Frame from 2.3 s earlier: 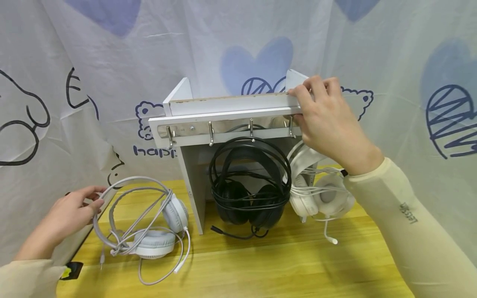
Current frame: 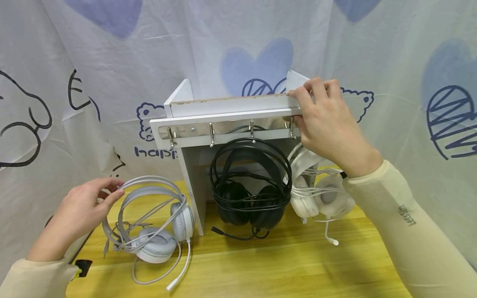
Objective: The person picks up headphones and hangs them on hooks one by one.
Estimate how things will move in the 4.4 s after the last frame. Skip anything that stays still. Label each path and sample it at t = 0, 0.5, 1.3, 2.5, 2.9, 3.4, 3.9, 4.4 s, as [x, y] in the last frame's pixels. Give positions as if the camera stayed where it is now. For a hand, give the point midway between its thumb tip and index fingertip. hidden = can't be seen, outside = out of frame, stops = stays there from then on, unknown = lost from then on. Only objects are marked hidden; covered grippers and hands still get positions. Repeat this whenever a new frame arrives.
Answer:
light gray headset with microphone: [148, 221] [148, 221] [150, 221] [153, 217] [154, 211] [160, 205] [164, 194] [168, 196]
left hand: [131, 186] [131, 187] [133, 183] [139, 174] [140, 165] [146, 155] [150, 149] [155, 154]

